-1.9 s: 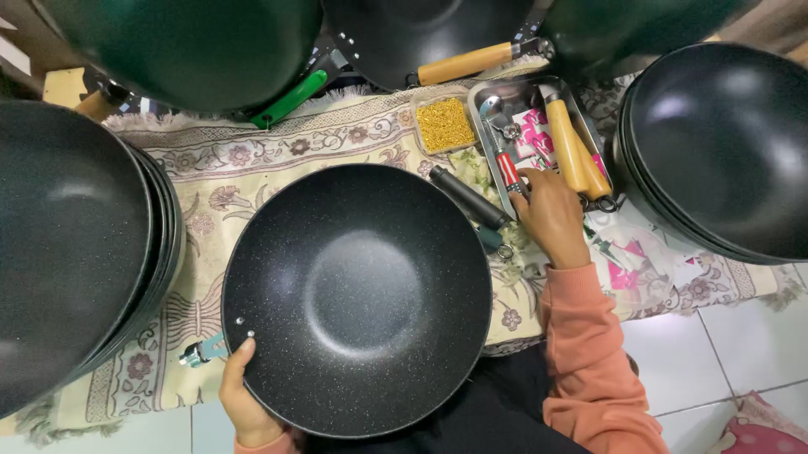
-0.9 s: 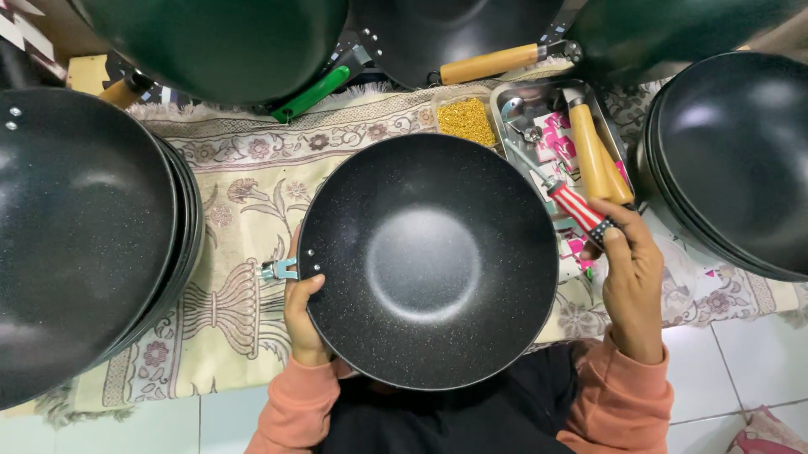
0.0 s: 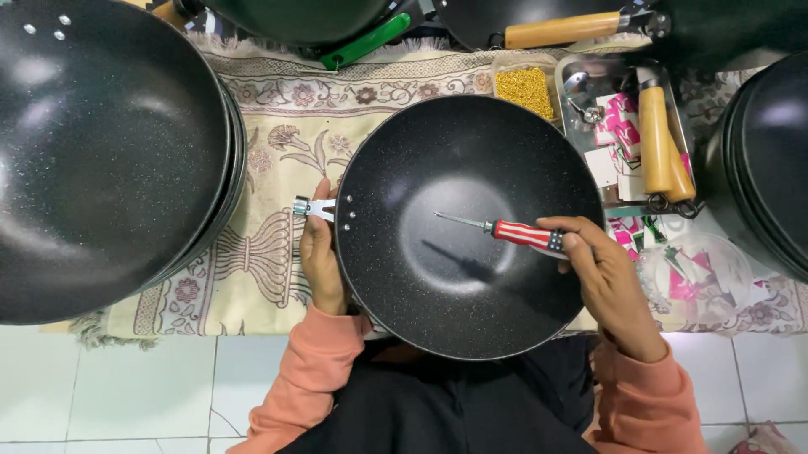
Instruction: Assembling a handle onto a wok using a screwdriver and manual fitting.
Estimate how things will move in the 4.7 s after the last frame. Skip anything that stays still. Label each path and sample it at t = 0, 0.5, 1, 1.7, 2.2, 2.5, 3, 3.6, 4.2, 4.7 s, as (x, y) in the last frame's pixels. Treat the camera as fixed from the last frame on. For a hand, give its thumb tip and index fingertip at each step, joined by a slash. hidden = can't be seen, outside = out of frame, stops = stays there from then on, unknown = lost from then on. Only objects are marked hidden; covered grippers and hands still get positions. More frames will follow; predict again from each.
black speckled wok with metal bracket: (470, 227) (479, 233) (483, 234) (481, 229) (483, 229) (481, 229) (479, 223) (477, 223) (487, 225) (487, 227)
stars-and-stripes screwdriver: (508, 231) (440, 207) (426, 217) (428, 210) (422, 207) (428, 207) (430, 199) (422, 207) (433, 217) (436, 218)
left hand: (314, 214)/(324, 183) (348, 231)/(340, 202) (349, 230)/(340, 204) (349, 224)/(337, 202) (355, 210)/(346, 189) (352, 204)/(344, 190) (350, 197)/(346, 188) (345, 198)/(341, 189) (351, 232)/(340, 227) (352, 234)/(341, 231)
right hand: (568, 236)/(537, 223) (499, 197)/(475, 196) (481, 206)/(458, 206) (476, 223)/(472, 188) (471, 237)/(467, 203) (472, 229)/(470, 195) (467, 218)/(469, 179) (457, 227)/(456, 195) (472, 231)/(470, 212) (475, 231)/(472, 214)

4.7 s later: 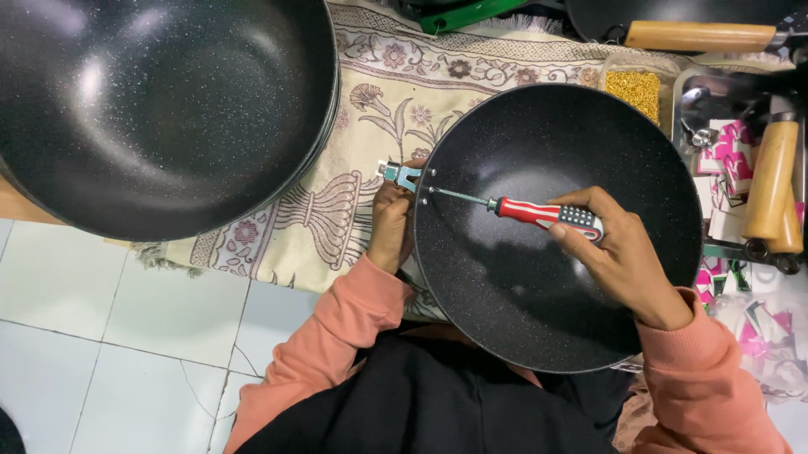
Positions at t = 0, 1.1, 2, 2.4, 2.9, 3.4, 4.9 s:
left hand: (409, 204)/(399, 199) (417, 200)/(415, 178) (418, 193)/(400, 200) (422, 184)/(413, 175) (405, 192)/(397, 184) (412, 192)/(400, 191) (409, 194)/(405, 174)
right hand: (557, 233)/(556, 213) (554, 243)/(560, 210) (554, 221)/(553, 195) (557, 219)/(562, 207) (545, 231)/(556, 207) (528, 248)/(552, 200) (543, 233)/(543, 219)

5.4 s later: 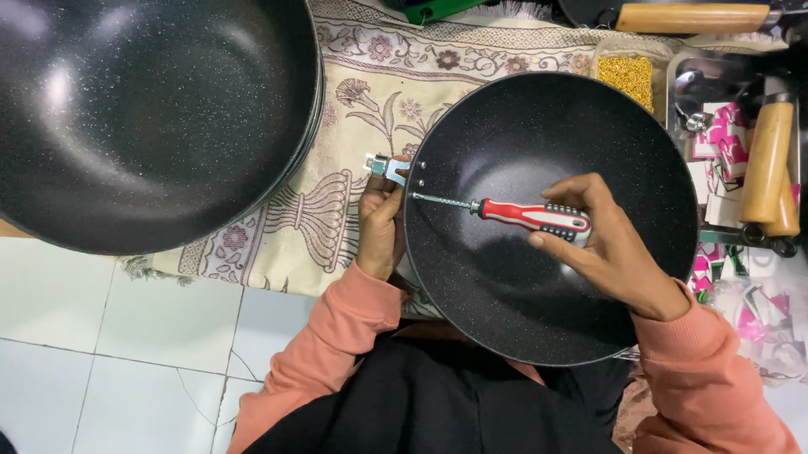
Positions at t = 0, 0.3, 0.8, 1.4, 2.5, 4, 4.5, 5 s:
left hand: (402, 185)/(396, 163) (402, 184)/(398, 164) (408, 186)/(405, 163) (407, 185)/(402, 159) (397, 181)/(396, 163) (399, 183)/(397, 180) (394, 184)/(395, 174) (397, 179)/(397, 160)
right hand: (535, 238)/(546, 192) (552, 211)/(547, 209) (563, 211)/(566, 207) (555, 235)/(575, 184) (541, 227)/(564, 190) (546, 236)/(562, 194) (547, 220)/(558, 204) (537, 233)/(548, 195)

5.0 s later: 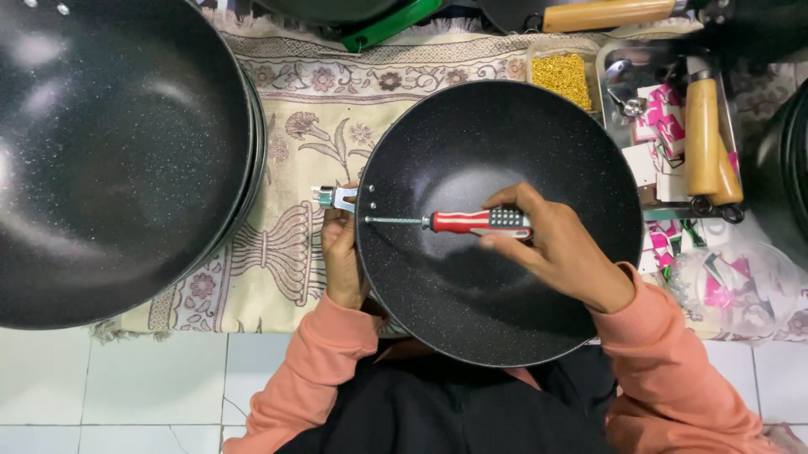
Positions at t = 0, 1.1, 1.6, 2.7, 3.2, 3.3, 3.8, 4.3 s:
black speckled wok with metal bracket: (499, 223) (488, 234) (494, 202) (446, 123) (448, 124) (447, 123) (442, 125) (443, 129)
stars-and-stripes screwdriver: (449, 222) (695, 143) (673, 144) (661, 135) stops
black tubular handle grip: hidden hidden hidden (601, 174) (597, 171) (591, 177) (605, 178) (662, 255)
left hand: (353, 209)/(351, 190) (451, 370)/(464, 373) (491, 310)/(547, 320) (501, 227)/(534, 216) (525, 268)/(544, 259) (525, 269)/(547, 261) (528, 272)/(538, 251) (532, 274)/(545, 258)
right hand: (487, 243)/(492, 205) (720, 189)/(734, 163) (677, 178)/(721, 151) (604, 190)/(612, 184) (586, 197)/(612, 166) (583, 198)/(611, 166) (600, 194)/(621, 167) (692, 279)/(669, 251)

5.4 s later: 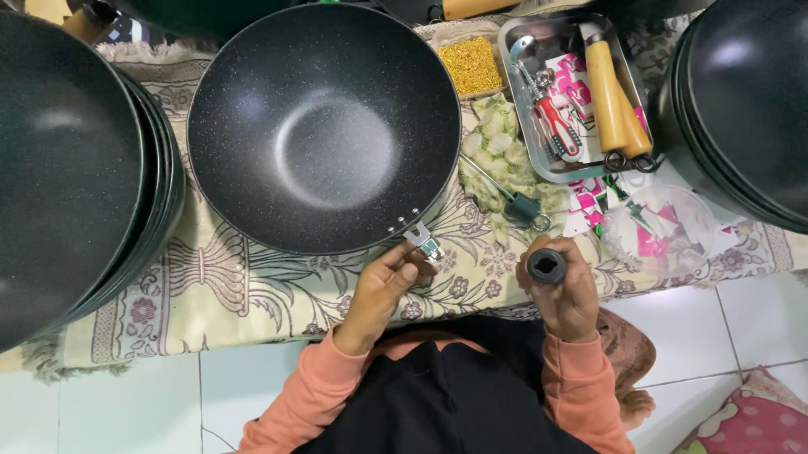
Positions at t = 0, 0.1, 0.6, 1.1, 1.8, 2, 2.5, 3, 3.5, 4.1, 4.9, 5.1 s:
black speckled wok with metal bracket: (323, 129) (322, 129) (329, 126) (329, 132) (325, 133) (324, 134) (325, 133) (325, 132) (321, 127) (317, 124) (308, 130) (306, 129)
black tubular handle grip: (547, 266) (539, 267) (549, 270) (536, 263) (521, 270) (520, 271) (509, 267) (502, 261) (505, 261) (512, 248) (509, 236) (508, 234)
green end cap with long ring bolt: (521, 208) (521, 208) (521, 208) (521, 208) (521, 208) (521, 208) (521, 208) (521, 208) (518, 205) (561, 209) (699, 322) (677, 309)
left hand: (414, 267)/(418, 241) (416, 258)/(427, 236) (439, 227)/(452, 208) (446, 224)/(454, 214) (441, 233)/(451, 215) (441, 233)/(451, 217) (442, 236)/(449, 229) (470, 251)/(477, 231) (468, 243)/(474, 234) (474, 229)/(480, 220) (465, 229)/(480, 205) (465, 227)/(480, 205)
right hand: (575, 271)/(550, 249) (569, 272)/(550, 249) (579, 275)/(561, 249) (555, 281)/(571, 266) (522, 287)/(548, 290) (524, 289)/(556, 289) (510, 288)/(539, 286) (499, 279)/(529, 267) (516, 214)/(529, 198) (550, 213)/(564, 181) (708, 323)/(704, 298) (671, 308)/(676, 286)

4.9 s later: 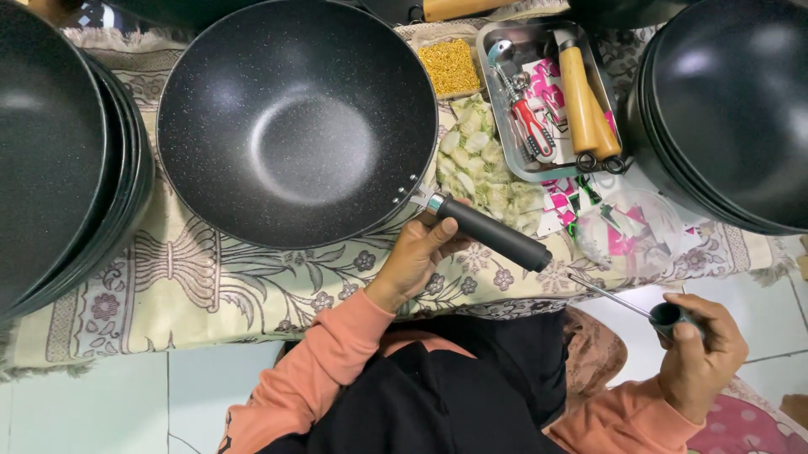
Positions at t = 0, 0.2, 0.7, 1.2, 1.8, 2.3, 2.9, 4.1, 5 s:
green end cap with long ring bolt: (673, 322) (653, 308) (571, 269) (581, 277) (571, 275) (571, 276) (568, 271) stops
left hand: (453, 227)/(466, 204) (452, 225)/(467, 204) (457, 217)/(466, 206) (505, 252)/(510, 238) (510, 257)/(514, 239) (554, 283)/(556, 242) (540, 283)/(542, 232) (539, 282)/(535, 225) (538, 280)/(536, 233)
right hand: (682, 321)/(677, 298) (647, 307)/(652, 286) (547, 265)/(554, 243) (562, 275)/(571, 249) (540, 273)/(559, 245) (540, 275)/(571, 245) (598, 288)/(601, 272) (590, 292)/(610, 282) (581, 297)/(602, 289)

